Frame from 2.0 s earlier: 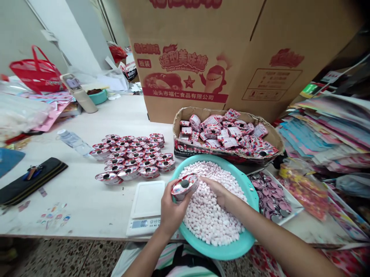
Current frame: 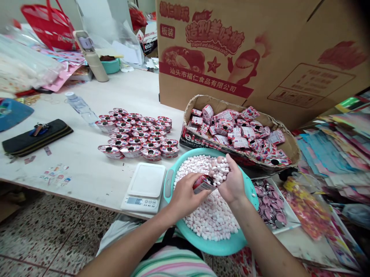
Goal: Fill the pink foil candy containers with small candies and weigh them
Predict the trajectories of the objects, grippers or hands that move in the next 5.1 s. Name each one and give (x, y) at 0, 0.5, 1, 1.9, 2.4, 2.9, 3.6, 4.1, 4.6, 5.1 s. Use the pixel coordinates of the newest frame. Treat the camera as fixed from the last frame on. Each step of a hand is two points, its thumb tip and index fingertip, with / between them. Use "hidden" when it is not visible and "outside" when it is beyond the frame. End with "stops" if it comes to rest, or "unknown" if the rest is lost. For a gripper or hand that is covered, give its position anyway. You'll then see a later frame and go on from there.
pink foil candy container: (204, 184) (207, 186) (206, 185) (204, 185) (206, 185) (208, 184) (201, 180) (205, 184) (208, 188) (212, 192)
handful of small pale pink candies: (220, 170) (221, 171) (221, 171) (220, 173) (221, 175) (220, 169) (243, 175) hidden hidden hidden
right hand: (225, 154)/(223, 163) (227, 154)/(224, 164) (226, 156)/(223, 167) (226, 157)/(221, 165) (230, 161)/(224, 172) (233, 161)/(227, 176) (259, 164)/(254, 175) (248, 163)/(243, 171) (242, 184)/(240, 182) (224, 188)/(221, 190)

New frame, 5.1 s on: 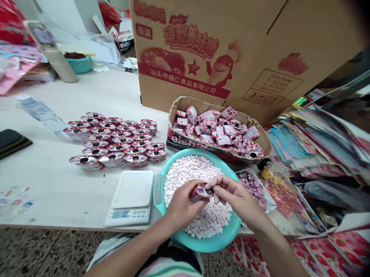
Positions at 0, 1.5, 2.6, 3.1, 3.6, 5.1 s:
pink foil candy container: (201, 192) (200, 193) (122, 185) (132, 187) (133, 188) (161, 183)
left hand: (207, 201)/(207, 185) (207, 203)/(206, 187) (127, 190)/(119, 180) (134, 195)/(128, 182) (90, 198)/(96, 190) (155, 186)/(163, 172)
right hand: (212, 186)/(210, 189) (209, 192)/(207, 189) (215, 184)/(216, 185) (212, 196)/(212, 195) (204, 194)/(206, 194) (202, 195)/(201, 195)

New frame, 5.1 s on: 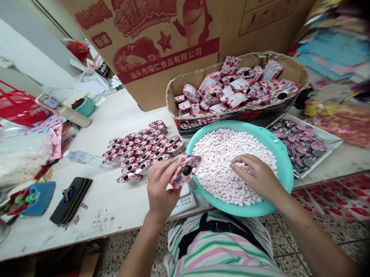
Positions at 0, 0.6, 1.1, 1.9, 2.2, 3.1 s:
pink foil candy container: (186, 171) (205, 166) (202, 158) (158, 181) (165, 182) (141, 177)
left hand: (182, 175)/(181, 161) (197, 169)/(204, 157) (195, 163)/(203, 152) (163, 185)/(153, 179) (169, 186)/(160, 178) (161, 192)/(152, 184)
right hand: (233, 165)/(232, 165) (232, 165)/(227, 161) (240, 160)/(232, 153) (244, 164)/(240, 158) (245, 166)/(242, 161) (242, 168)/(240, 166)

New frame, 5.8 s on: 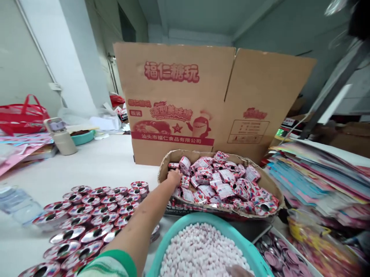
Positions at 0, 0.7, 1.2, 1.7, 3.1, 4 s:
pink foil candy container: hidden (182, 252) outside outside outside outside
left hand: (189, 179)/(184, 179) (186, 269)/(173, 242) outside/(172, 274) outside outside outside

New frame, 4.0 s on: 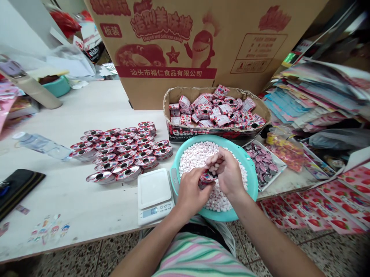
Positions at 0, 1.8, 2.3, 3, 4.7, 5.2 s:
pink foil candy container: (206, 178) (198, 177) (208, 179) (206, 181) (152, 186) (152, 186)
handful of small pale pink candies: hidden hidden (228, 162) (217, 166) hidden hidden
left hand: (211, 184)/(211, 169) (205, 182)/(202, 167) (211, 186)/(211, 171) (208, 189)/(211, 173) (142, 192)/(134, 182) (112, 213)/(121, 211)

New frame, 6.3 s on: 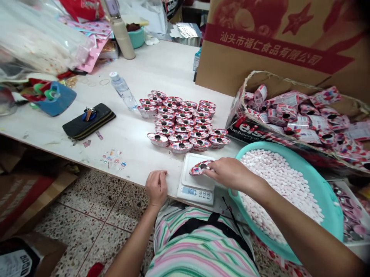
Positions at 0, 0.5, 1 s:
right hand: (204, 170)/(211, 174) (231, 160)/(243, 172) unknown

